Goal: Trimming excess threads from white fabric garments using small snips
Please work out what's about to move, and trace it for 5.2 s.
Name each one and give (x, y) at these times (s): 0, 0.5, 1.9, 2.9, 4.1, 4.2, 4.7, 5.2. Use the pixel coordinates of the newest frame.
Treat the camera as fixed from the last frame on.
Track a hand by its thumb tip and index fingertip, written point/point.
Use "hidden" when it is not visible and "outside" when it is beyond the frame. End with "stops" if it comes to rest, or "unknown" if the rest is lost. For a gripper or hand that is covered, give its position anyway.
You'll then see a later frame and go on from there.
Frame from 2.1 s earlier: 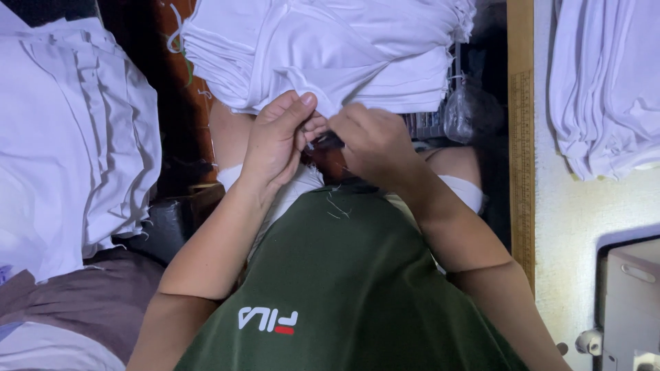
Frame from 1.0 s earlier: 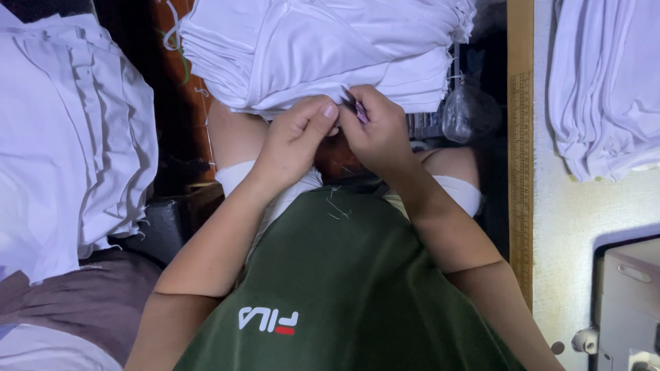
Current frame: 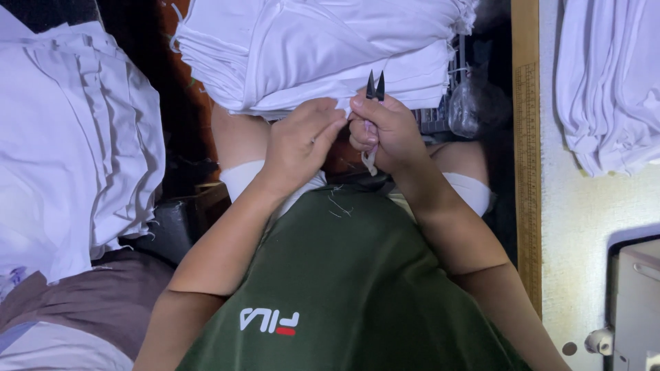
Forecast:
small purple thread snips: (372, 111) (359, 150) (396, 68) outside (379, 118) (385, 111) (317, 61) (328, 45)
white fabric garment: (325, 54) (328, 55) outside (309, 20) stops
white fabric garment: hidden hidden (313, 52) (293, 48) (325, 79) (327, 77) (311, 83) (304, 79)
left hand: (339, 122)/(346, 115) (328, 105)/(331, 112) (282, 3)/outside (271, 87)/(281, 71) (345, 118)/(337, 137) (346, 120)/(341, 140) (322, 103)/(315, 125) (311, 101)/(313, 110)
right hand: (356, 99)/(353, 113) (355, 121)/(345, 153) (373, 63)/(390, 60) outside/(260, 7) (358, 117)/(357, 104) (364, 108)/(360, 96) (297, 75)/(331, 80) (300, 52)/(310, 51)

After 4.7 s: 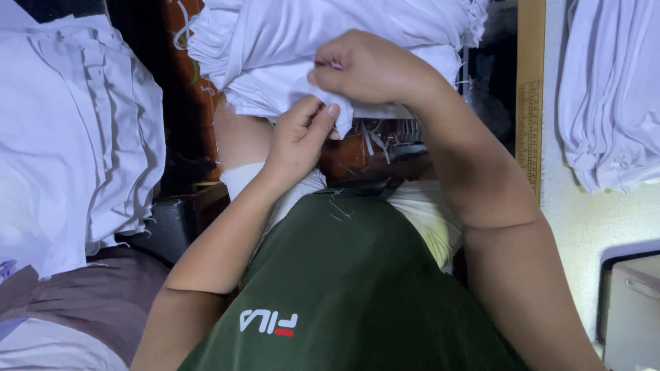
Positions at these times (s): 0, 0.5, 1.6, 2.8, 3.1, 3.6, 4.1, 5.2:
small purple thread snips: (332, 66) (345, 51) (371, 123) (372, 125) (374, 127) (379, 128) stops
white fabric garment: (325, 88) (318, 83) (338, 82) stops
left hand: (335, 108)/(326, 129) (323, 105)/(324, 114) (337, 112)/(344, 118) (341, 108)/(350, 116) (340, 112)/(349, 118) (342, 111)/(352, 123) (342, 114)/(352, 130) (348, 121)/(351, 148)
right hand: (311, 78)/(345, 85) (317, 56)/(327, 56) (356, 128)/(364, 112) (359, 126)/(367, 115) (362, 126)/(369, 118) (367, 128)/(371, 120) stops

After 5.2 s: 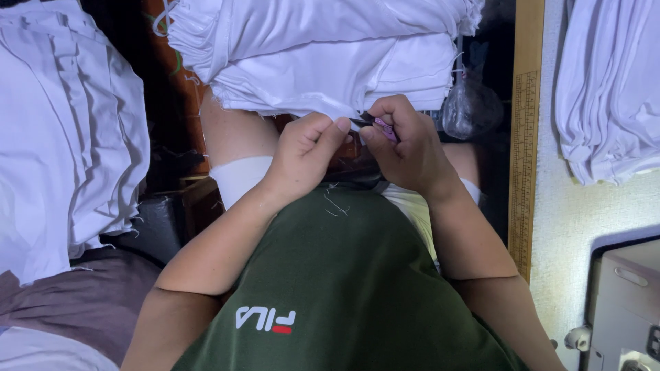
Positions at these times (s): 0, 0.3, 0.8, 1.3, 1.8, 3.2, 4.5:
small purple thread snips: (378, 125) (381, 125) (377, 126) (379, 129) (398, 122) (376, 134) (378, 131)
left hand: (345, 118)/(348, 147) (349, 121)/(342, 153) (355, 128)/(348, 153) (352, 132)/(348, 151) (352, 131)/(347, 150) (346, 127)/(354, 132) (343, 123)/(352, 126)
right hand: (369, 124)/(373, 119) (372, 124)/(375, 122) (367, 126)/(371, 122) (370, 129)/(377, 123) (374, 126)/(384, 102) (363, 135)/(370, 125) (366, 128)/(372, 124)

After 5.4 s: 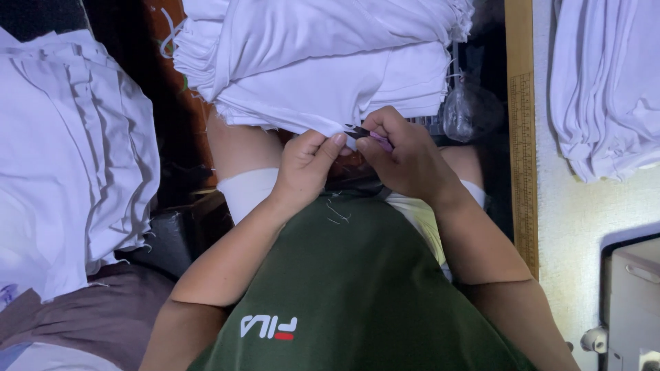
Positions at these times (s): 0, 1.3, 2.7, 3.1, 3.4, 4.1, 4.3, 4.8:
small purple thread snips: (373, 137) (378, 129) (365, 141) (358, 136) (361, 134) (356, 136) (351, 135) (347, 133)
left hand: (341, 136)/(350, 142) (338, 140)/(344, 152) (330, 129)/(335, 127) (330, 135)/(336, 132) (329, 135)/(335, 133) (330, 136)/(336, 142) (331, 138)/(337, 141) (328, 138)/(338, 135)
right hand: (365, 138)/(367, 136) (359, 135)/(360, 110) (355, 141)/(353, 135) (349, 137)/(347, 131) (351, 134)/(352, 133) (346, 137)/(345, 135) (340, 135)/(342, 133) (337, 136)/(339, 120)

